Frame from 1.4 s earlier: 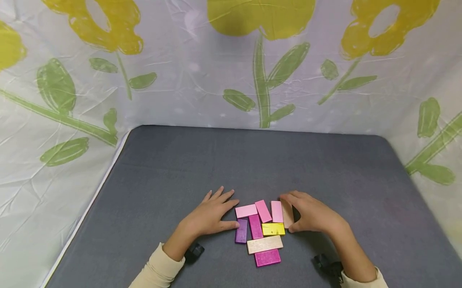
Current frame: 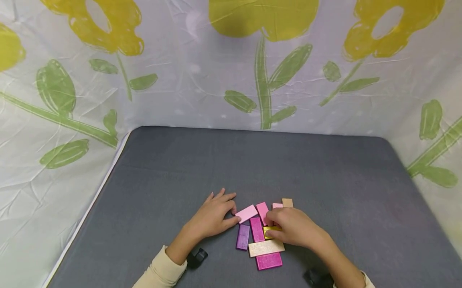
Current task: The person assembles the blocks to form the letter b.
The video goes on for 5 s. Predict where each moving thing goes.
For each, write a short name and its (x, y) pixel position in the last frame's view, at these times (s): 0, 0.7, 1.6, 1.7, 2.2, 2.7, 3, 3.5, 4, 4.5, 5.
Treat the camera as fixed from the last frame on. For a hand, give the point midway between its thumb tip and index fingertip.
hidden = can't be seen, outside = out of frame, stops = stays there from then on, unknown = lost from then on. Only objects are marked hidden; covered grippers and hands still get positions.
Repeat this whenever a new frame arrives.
light pink block: (247, 214) (245, 214) (245, 214) (245, 215) (245, 215) (246, 215) (246, 214) (247, 204) (248, 197) (244, 201) (243, 205)
bright pink block: (263, 213) (264, 214) (264, 214) (264, 214) (263, 212) (263, 194) (261, 186) (259, 182) (250, 177) (245, 182) (244, 185)
left hand: (232, 218) (231, 222) (239, 214) (242, 214) (239, 215) (241, 214) (241, 214) (242, 205) (243, 197) (240, 202) (238, 205)
right hand: (265, 230) (265, 217) (261, 220) (261, 220) (261, 216) (261, 199) (259, 189) (258, 182) (251, 178) (246, 185) (245, 190)

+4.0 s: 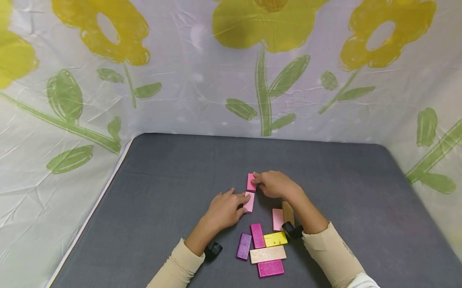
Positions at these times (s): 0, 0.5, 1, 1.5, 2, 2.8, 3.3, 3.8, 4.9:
light pink block: (249, 202) (245, 206) (244, 210) stops
bright pink block: (251, 182) (246, 188) (245, 190) stops
tan wooden block: (288, 215) (288, 215) (288, 215) (288, 215) (288, 215) (288, 215) (288, 215) (291, 215) (276, 179)
left hand: (244, 202) (241, 207) stops
right hand: (252, 183) (247, 190) (246, 195) (245, 197) (245, 198) (247, 194) (273, 207) (282, 215) (269, 177)

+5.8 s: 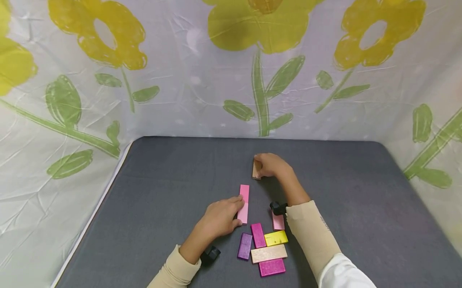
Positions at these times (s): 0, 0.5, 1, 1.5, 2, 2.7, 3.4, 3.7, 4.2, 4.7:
tan wooden block: (257, 169) (249, 170) (244, 173) stops
pale wooden block: (269, 254) (269, 254) (269, 254) (269, 254) (269, 254) hidden hidden hidden (319, 223) (319, 223)
right hand: (251, 167) (243, 168) (239, 170) (239, 171) (239, 173) (248, 270) (268, 240) (279, 237) (304, 213) (312, 216)

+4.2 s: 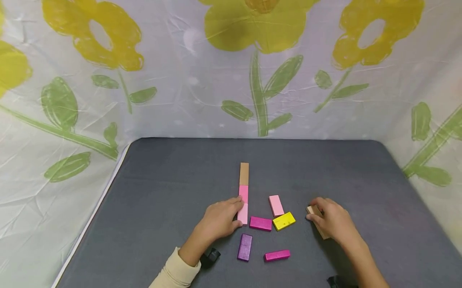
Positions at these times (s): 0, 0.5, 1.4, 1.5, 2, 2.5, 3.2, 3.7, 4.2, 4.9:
pale wooden block: (318, 223) (318, 222) (286, 171) (280, 168) (259, 156) (252, 153) (247, 153) stops
right hand: (304, 213) (312, 216) (280, 171) (274, 168) (253, 158) (245, 155) (241, 156) (239, 156) (238, 157) (248, 199)

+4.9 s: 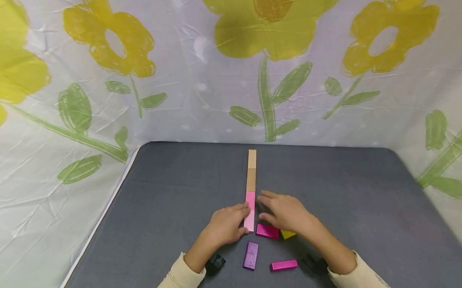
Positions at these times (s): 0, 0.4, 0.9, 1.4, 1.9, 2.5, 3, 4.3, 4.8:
purple block: (251, 255) (251, 255) (247, 270) (262, 276) (279, 254) (277, 214) (269, 197) (262, 192) (264, 193)
magenta block: (268, 231) (268, 231) (256, 250) hidden hidden (297, 242) stops
light pink block: (282, 215) (282, 215) (273, 237) (277, 241) (293, 241) (315, 241) stops
yellow block: (288, 234) (290, 238) (293, 244) (299, 249) (328, 255) (328, 264) stops
right hand: (255, 205) (257, 240) (242, 267) (256, 274) (274, 253) (273, 216) (266, 196) (258, 194) (259, 192)

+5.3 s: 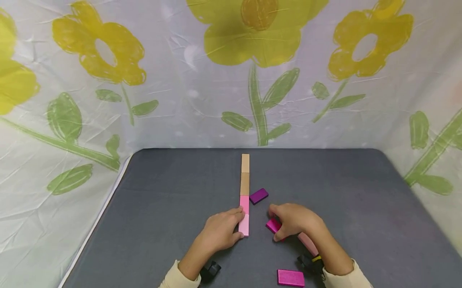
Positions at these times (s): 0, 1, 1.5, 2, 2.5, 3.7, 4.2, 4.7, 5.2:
magenta block: (274, 226) (279, 195) stops
light pink block: (308, 243) (308, 243) (308, 243) (308, 243) (308, 243) (294, 216) (293, 212) stops
yellow block: (317, 258) (317, 258) (317, 258) (317, 258) (317, 258) (317, 258) (317, 258) (320, 253) (272, 259)
magenta block: (291, 278) (291, 278) (291, 278) (291, 278) (291, 278) (291, 278) (291, 278) (291, 278) (261, 277)
right hand: (269, 228) (274, 195) (273, 195) (272, 195) (291, 224) (286, 218) (285, 211) (306, 251) (252, 282)

